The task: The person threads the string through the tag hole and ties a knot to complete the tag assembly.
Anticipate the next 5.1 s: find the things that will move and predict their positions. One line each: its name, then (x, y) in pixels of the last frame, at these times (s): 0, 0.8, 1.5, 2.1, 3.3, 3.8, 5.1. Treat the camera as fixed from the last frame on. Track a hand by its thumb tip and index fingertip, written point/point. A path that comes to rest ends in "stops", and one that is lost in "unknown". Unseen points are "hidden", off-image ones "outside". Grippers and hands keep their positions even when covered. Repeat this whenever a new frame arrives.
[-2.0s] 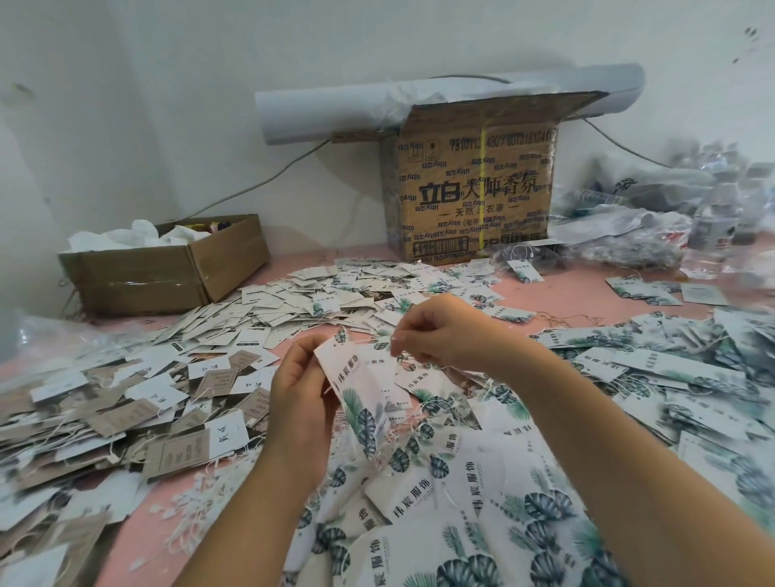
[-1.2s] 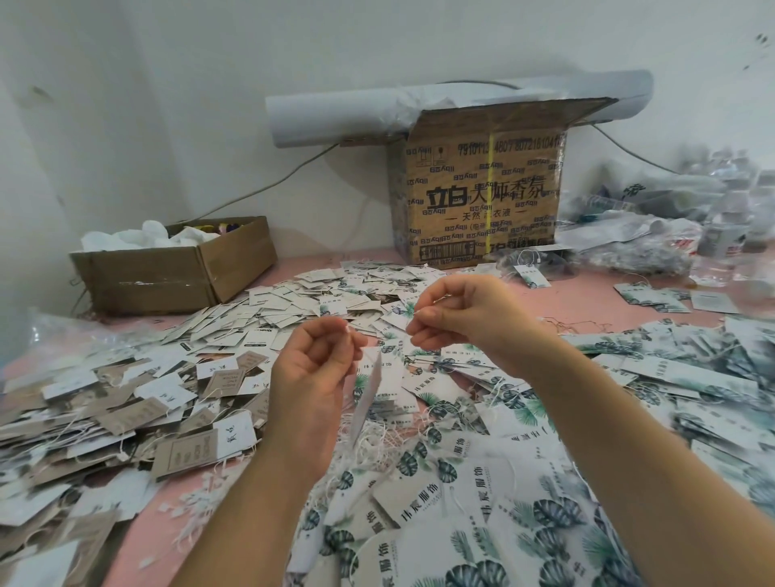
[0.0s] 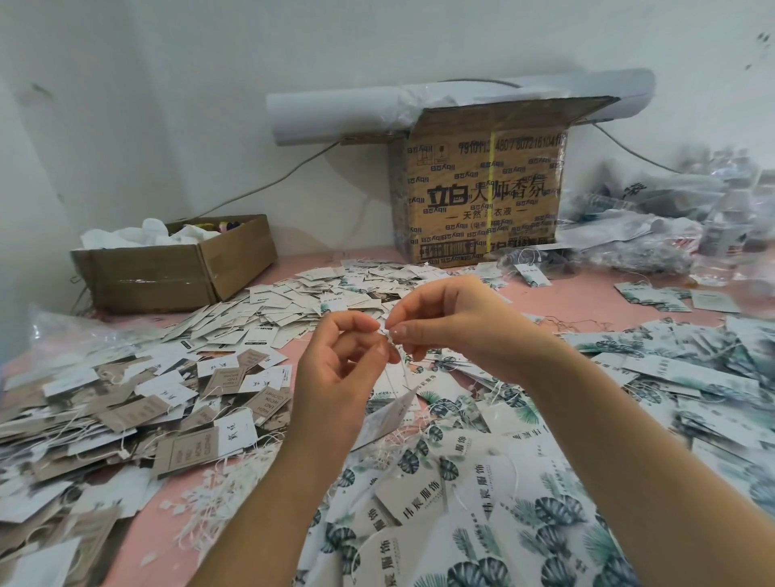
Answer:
white leaf-print tag: (383, 420) (387, 421) (393, 426) (385, 417) (388, 384) (430, 447) (439, 482)
thin white string: (390, 353) (393, 358) (399, 371) (395, 365) hidden hidden hidden
left hand: (388, 339)/(384, 327) (391, 342)/(390, 331) (388, 352)/(383, 342) (398, 346)/(384, 333) (368, 343)/(344, 325) (367, 396)/(369, 401) (374, 372)/(368, 394)
right hand: (389, 339)/(384, 331) (391, 342)/(387, 338) (386, 351)/(387, 352) (387, 337)/(392, 343) (396, 371)/(395, 365) (428, 423)/(424, 421) (369, 389)/(362, 375)

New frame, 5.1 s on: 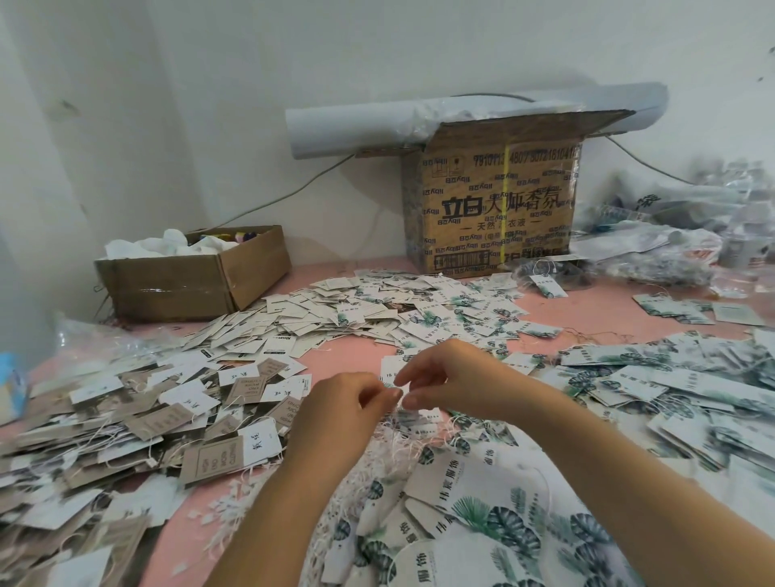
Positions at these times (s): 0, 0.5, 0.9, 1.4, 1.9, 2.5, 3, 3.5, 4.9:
white leaf-print tag: hidden hidden hidden hidden (407, 382) (407, 382) (405, 381) (400, 385) (376, 386)
thin white string: (401, 397) (396, 381) (399, 364) (405, 366) hidden hidden hidden hidden hidden
left hand: (401, 383)/(396, 405) (399, 355)/(405, 374) (383, 348)/(394, 368) (431, 384)/(423, 358) (387, 379)/(406, 390) (369, 395)/(367, 365) (368, 420)/(366, 375) (389, 396)/(391, 358) (370, 413)/(366, 394)
right hand: (397, 400)/(388, 385) (394, 375)/(387, 368) (410, 349)/(411, 353) (406, 338)/(411, 344) (492, 314)/(490, 324) (399, 390)/(398, 359) (400, 401)/(418, 389) (409, 368)/(404, 365) (444, 377)/(481, 395)

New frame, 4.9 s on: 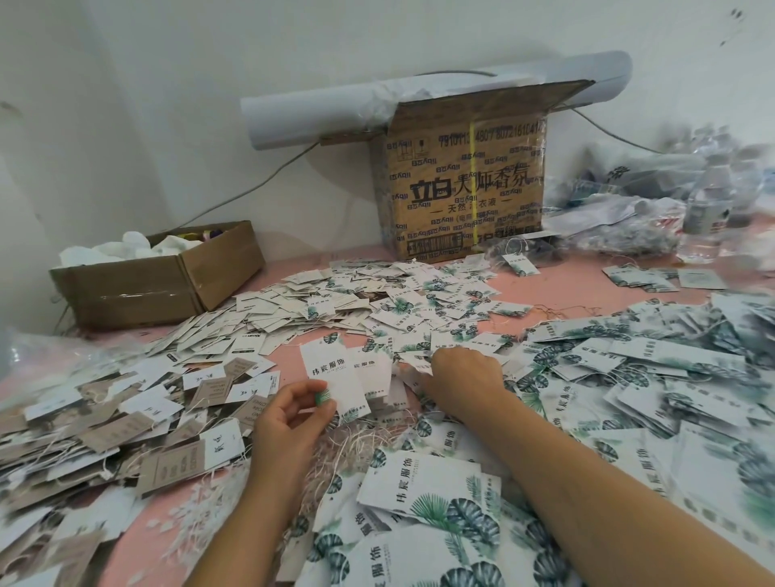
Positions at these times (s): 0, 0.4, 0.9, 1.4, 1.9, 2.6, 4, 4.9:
white leaf-print tag: (334, 379) (332, 385) (322, 366) (345, 369) (347, 370) (357, 391) (366, 400) (382, 390)
small printed label card: (415, 363) (420, 328) (333, 346) (348, 357) (347, 354) hidden hidden hidden
left hand: (334, 406)/(327, 387) (338, 409)/(335, 381) (322, 357)/(350, 366) (338, 365)/(342, 376) (337, 354)/(304, 328) (346, 356)/(349, 355) (366, 350)/(368, 341) (343, 349)/(359, 342)
right hand: (409, 363)/(446, 379) (440, 346)/(438, 363) (344, 358)/(373, 373) (347, 370)/(388, 376) (356, 367)/(380, 385) (373, 334)/(369, 341) (346, 329)/(358, 332) (345, 327)/(353, 326)

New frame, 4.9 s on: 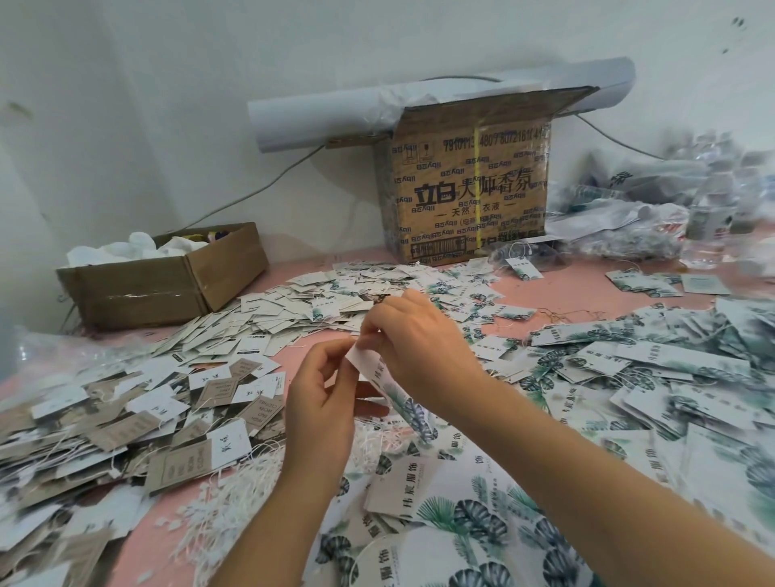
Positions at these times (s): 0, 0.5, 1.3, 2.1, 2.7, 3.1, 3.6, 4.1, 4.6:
white leaf-print tag: (391, 391) (369, 388) (346, 399) (376, 410) (380, 414) (383, 414) (383, 413) (382, 414) (380, 419)
thin white string: hidden hidden (365, 345) (373, 360) (378, 365) (383, 363) (382, 363) (380, 365) (373, 369)
left hand: (351, 350)/(368, 343) (333, 347)/(345, 348) (298, 346)/(304, 344) (356, 350)/(362, 348) (371, 351)/(378, 354) (374, 356)/(382, 359) (374, 351)/(380, 351) (370, 352)/(378, 356) (367, 352)/(364, 358)
right hand: (354, 328)/(361, 327) (352, 332)/(364, 344) (425, 323)/(423, 325) (376, 344)/(368, 337) (365, 348)/(360, 345) (369, 347)/(371, 347) (366, 343)/(364, 344) (364, 341)/(363, 346) (353, 349)/(354, 351)

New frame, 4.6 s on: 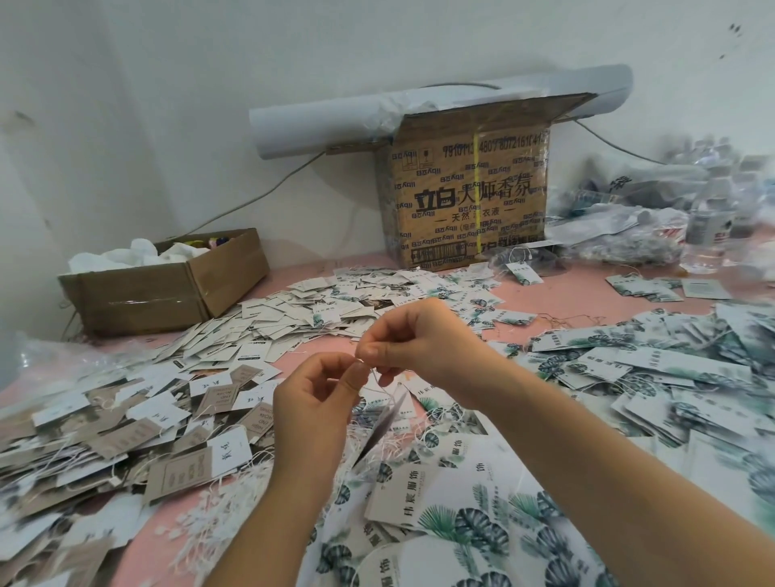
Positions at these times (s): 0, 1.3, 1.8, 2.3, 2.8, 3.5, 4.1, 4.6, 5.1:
white leaf-print tag: (380, 427) (371, 401) (469, 463) (470, 493) stops
thin white string: hidden hidden hidden hidden (369, 407) (366, 396) (362, 412) (366, 414) (378, 375)
left hand: (367, 360)/(364, 365) (358, 349)/(318, 328) (353, 433)/(350, 428) (348, 421)/(349, 429) (366, 381)/(374, 385) (367, 362)/(377, 372) (361, 378)/(364, 395) (353, 384)/(360, 397) (382, 388)/(389, 377)
right hand: (354, 356)/(355, 358) (360, 358)/(365, 354) (431, 424)/(417, 430) (419, 447)/(411, 455) (364, 404)/(355, 394) (359, 387)/(340, 366) (434, 300)/(438, 315) (470, 330)/(471, 347) (370, 356)/(376, 365)

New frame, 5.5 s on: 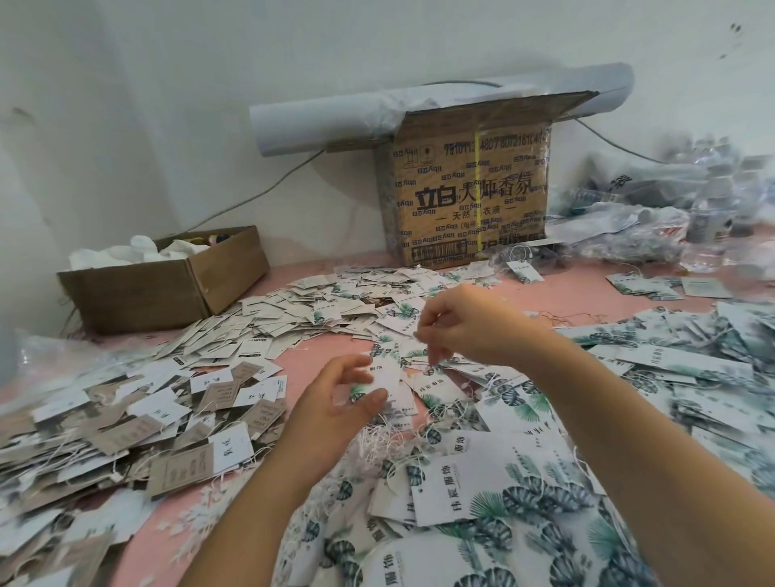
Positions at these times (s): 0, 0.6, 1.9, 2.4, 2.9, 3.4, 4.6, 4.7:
white leaf-print tag: (375, 377) (375, 377) (374, 379) (374, 379) (334, 395) (337, 397) (345, 395) (350, 388)
small printed label card: hidden hidden hidden hidden hidden (424, 382) (380, 331) (369, 360)
left hand: (389, 389)/(380, 357) (355, 375)/(373, 389) (362, 416)/(350, 384) (362, 396)/(346, 371) (333, 401)/(336, 386) (340, 408)/(340, 391) (343, 377)/(353, 378) (343, 366)/(359, 377)
right hand: (411, 333)/(418, 344) (478, 346)/(479, 356) (379, 393)/(385, 385) (386, 369)/(393, 371) (402, 354)/(410, 350) (420, 389)/(445, 389) (393, 326)/(408, 351) (360, 345)/(386, 365)

